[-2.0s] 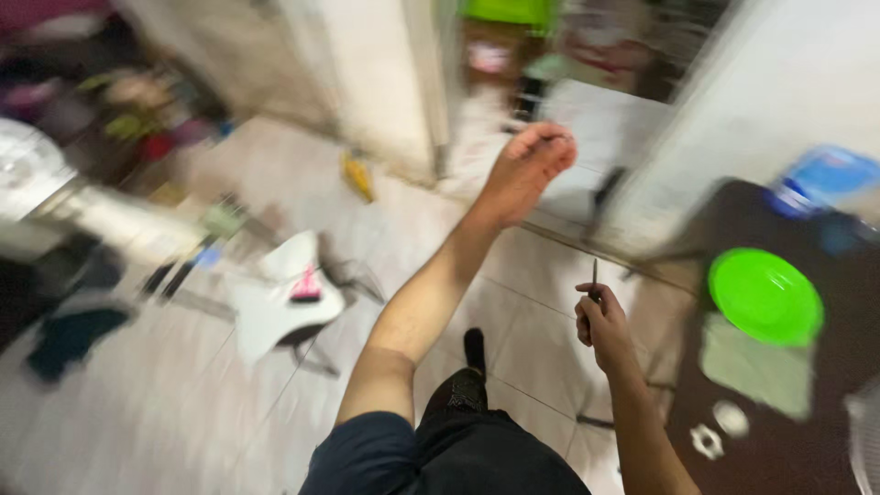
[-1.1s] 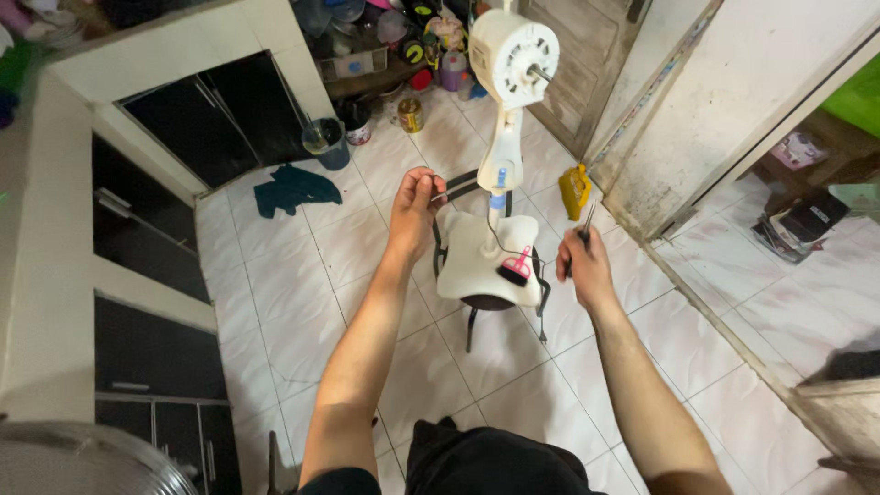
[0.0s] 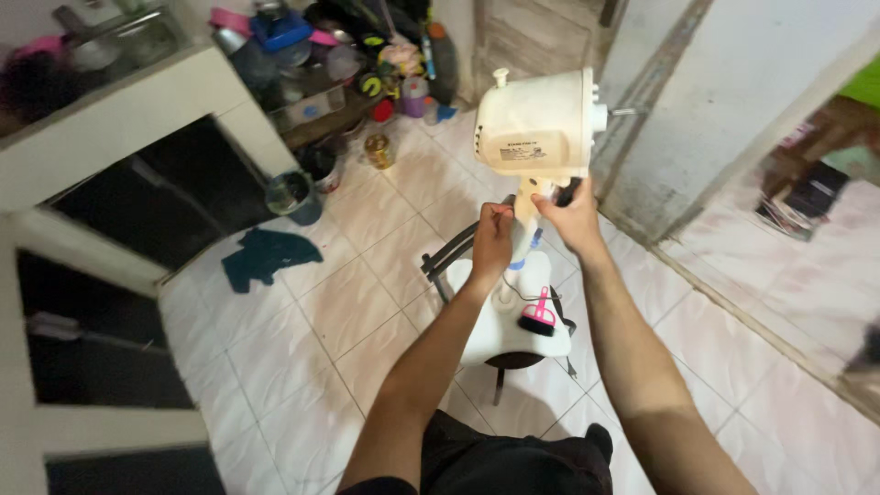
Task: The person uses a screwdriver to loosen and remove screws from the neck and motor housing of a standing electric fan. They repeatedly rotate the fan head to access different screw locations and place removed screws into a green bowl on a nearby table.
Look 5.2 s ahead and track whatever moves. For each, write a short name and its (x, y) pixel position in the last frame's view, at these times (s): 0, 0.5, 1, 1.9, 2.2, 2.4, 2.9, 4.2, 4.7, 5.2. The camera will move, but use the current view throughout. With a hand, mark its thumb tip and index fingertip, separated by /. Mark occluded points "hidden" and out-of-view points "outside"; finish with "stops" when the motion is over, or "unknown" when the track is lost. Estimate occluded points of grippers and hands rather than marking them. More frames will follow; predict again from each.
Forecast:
black-handled screwdriver: (568, 191) (574, 180) (610, 275) (626, 249) (625, 251) (619, 255) (607, 232) (586, 207) (584, 200) (589, 200)
small metal screw: hidden hidden (591, 237) (592, 209) (589, 209) (588, 208) (592, 193) (577, 170) hidden hidden
left hand: (508, 212)/(506, 211) (502, 225)/(502, 220) (556, 219)/(566, 214) (577, 211)/(587, 204) (576, 211)/(583, 203) (577, 208)/(584, 204) (580, 192)/(591, 186) (565, 171)/(583, 167) (555, 207)/(477, 153) (552, 178)/(508, 104)
right hand: (533, 198)/(559, 171) (554, 182)/(560, 165) (604, 285)/(606, 258) (622, 260)/(625, 235) (622, 258)/(628, 238) (615, 260)/(621, 241) (612, 247)/(619, 236) (582, 226)/(594, 208) (586, 211)/(598, 202) (596, 233)/(595, 210)

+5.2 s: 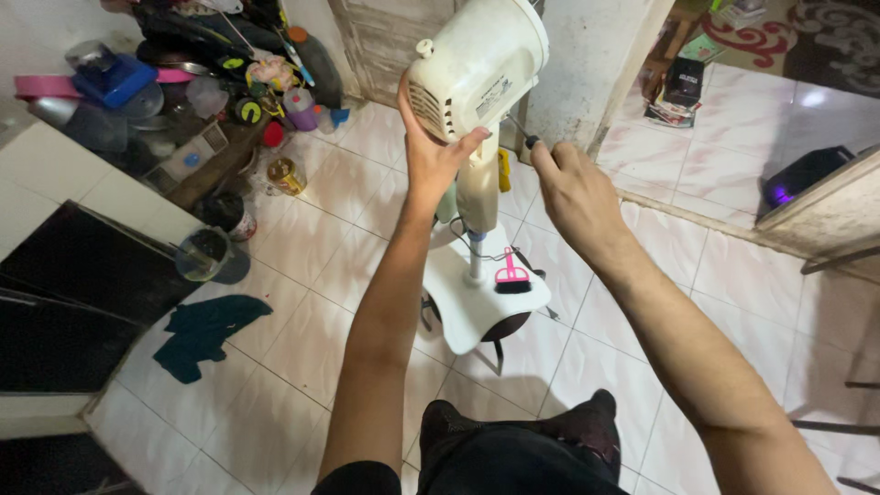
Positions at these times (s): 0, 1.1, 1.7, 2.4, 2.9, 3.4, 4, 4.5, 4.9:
black-handled screwdriver: (531, 142) (544, 136) (538, 145) (545, 143) (544, 143) (549, 144) (545, 141) (543, 150) (537, 145)
right hand: (549, 173)/(542, 150) (559, 144)/(571, 143) (551, 163)/(557, 148) (557, 168)/(564, 157) (558, 167)/(565, 154) (562, 151)/(574, 156) (536, 171)/(551, 145) (545, 177)/(541, 146) (547, 164)/(561, 119)

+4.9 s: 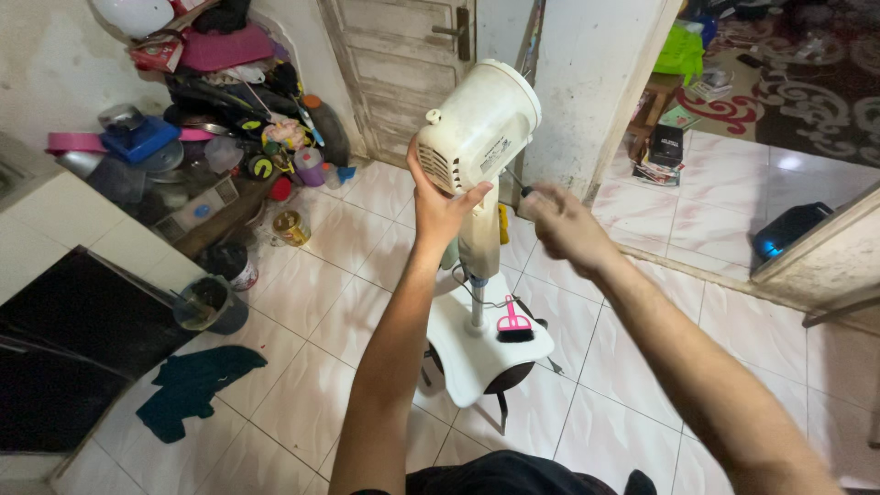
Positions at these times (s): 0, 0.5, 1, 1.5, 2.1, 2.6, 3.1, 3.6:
black-handled screwdriver: (525, 191) (534, 196) (536, 191) (530, 186) (533, 189) (533, 198) (535, 207) (524, 199)
white standing fan without blades: (480, 213) (480, 215) (481, 216) (480, 218) (478, 217) (474, 227) (475, 225) (459, 225)
right hand: (535, 208)/(546, 169) (536, 205)/(547, 168) (545, 204)/(543, 185) (553, 212)/(550, 187) (538, 195)/(550, 204) (539, 230)/(505, 204) (542, 197)/(532, 217) (543, 230)/(517, 195)

